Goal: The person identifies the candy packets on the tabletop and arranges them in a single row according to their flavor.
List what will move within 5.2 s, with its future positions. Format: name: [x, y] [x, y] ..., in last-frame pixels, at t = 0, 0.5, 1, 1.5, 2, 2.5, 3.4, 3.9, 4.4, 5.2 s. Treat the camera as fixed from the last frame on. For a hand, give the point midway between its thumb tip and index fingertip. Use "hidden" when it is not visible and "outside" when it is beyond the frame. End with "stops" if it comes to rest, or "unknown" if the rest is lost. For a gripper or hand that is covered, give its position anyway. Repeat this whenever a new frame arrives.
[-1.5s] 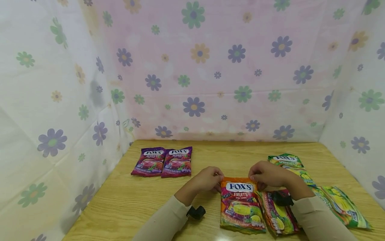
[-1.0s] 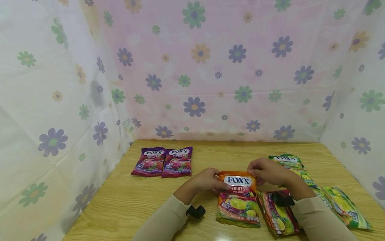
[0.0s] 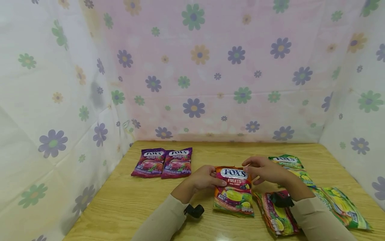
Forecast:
orange Fox's Fruits candy packet: [233, 191] [231, 183] [231, 175] [231, 163] [225, 154] [220, 151] [208, 151] [206, 156] [205, 161] [204, 163]
left hand: [222, 179] [219, 173] [218, 166] [215, 158] [210, 153] [204, 151] [191, 151] [187, 150] [186, 151] [187, 153]
right hand: [239, 167] [240, 177] [236, 175] [235, 164] [230, 154] [227, 149] [218, 154] [217, 158] [216, 160] [215, 162]

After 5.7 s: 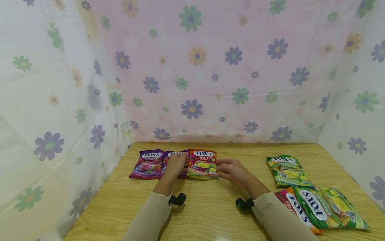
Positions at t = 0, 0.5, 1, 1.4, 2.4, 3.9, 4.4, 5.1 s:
orange Fox's Fruits candy packet: [291, 207] [291, 207] [291, 207] [291, 207] [291, 207] [291, 207] [282, 214] [267, 206]
left hand: [184, 154] [184, 154] [185, 155] [186, 155] [209, 160] [269, 196] [266, 198] [248, 195]
right hand: [213, 163] [213, 163] [215, 162] [215, 161] [230, 158] [251, 164] [251, 164] [249, 167]

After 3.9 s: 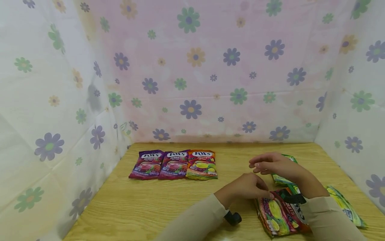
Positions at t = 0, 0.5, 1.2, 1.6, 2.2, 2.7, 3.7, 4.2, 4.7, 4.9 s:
orange Fox's Fruits candy packet: [282, 213] [280, 213] [265, 205] [256, 201] [245, 197] [242, 196] [243, 190] [242, 183] [239, 172] [238, 168]
left hand: [267, 195] [264, 197] [246, 194] [238, 192] [227, 193] [224, 193] [224, 190] [224, 183] [222, 171] [222, 166]
right hand: [249, 163] [249, 164] [248, 166] [249, 168] [254, 171] [257, 182] [251, 186] [247, 172] [245, 164] [244, 161]

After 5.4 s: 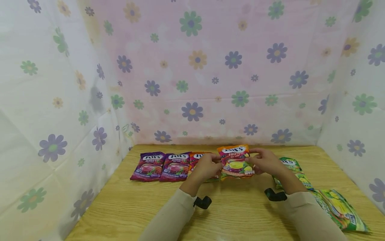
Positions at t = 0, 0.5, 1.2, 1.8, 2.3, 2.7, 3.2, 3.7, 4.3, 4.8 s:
orange Fox's Fruits candy packet: [235, 161] [233, 161] [231, 165] stops
left hand: [219, 161] [217, 159] [216, 162] [216, 164] [215, 166] [216, 166] [215, 166] [218, 162] [239, 160] [260, 165]
right hand: [242, 154] [239, 155] [239, 161] [238, 166] [237, 168] [237, 169] [237, 169] [244, 166] [268, 159] [289, 158]

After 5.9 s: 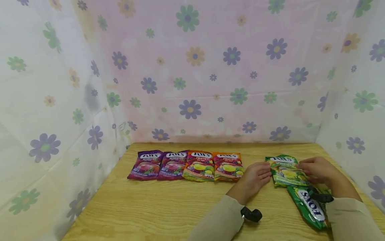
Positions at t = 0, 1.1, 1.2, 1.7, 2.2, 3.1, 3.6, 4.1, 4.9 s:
green Fox's candy packet: [287, 171] [281, 165] [280, 165] [272, 164] [264, 164] [260, 166] stops
left hand: [265, 163] [260, 160] [259, 160] [251, 158] [244, 158] [242, 160] [238, 158] stops
right hand: [295, 162] [287, 156] [286, 156] [277, 156] [269, 156] [266, 160] stops

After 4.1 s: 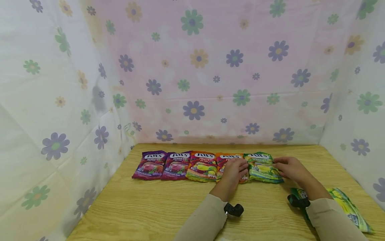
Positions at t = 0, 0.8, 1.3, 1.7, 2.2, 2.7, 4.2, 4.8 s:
green Fox's candy packet: [341, 208] [341, 208] [341, 208] [341, 208] [341, 208] [341, 208] [321, 201] [322, 201]
left hand: [240, 159] [242, 160] [256, 165] [275, 180] [305, 226] unknown
right hand: [269, 162] [270, 161] [283, 158] [305, 166] [315, 177] [316, 180] [324, 194] [325, 196]

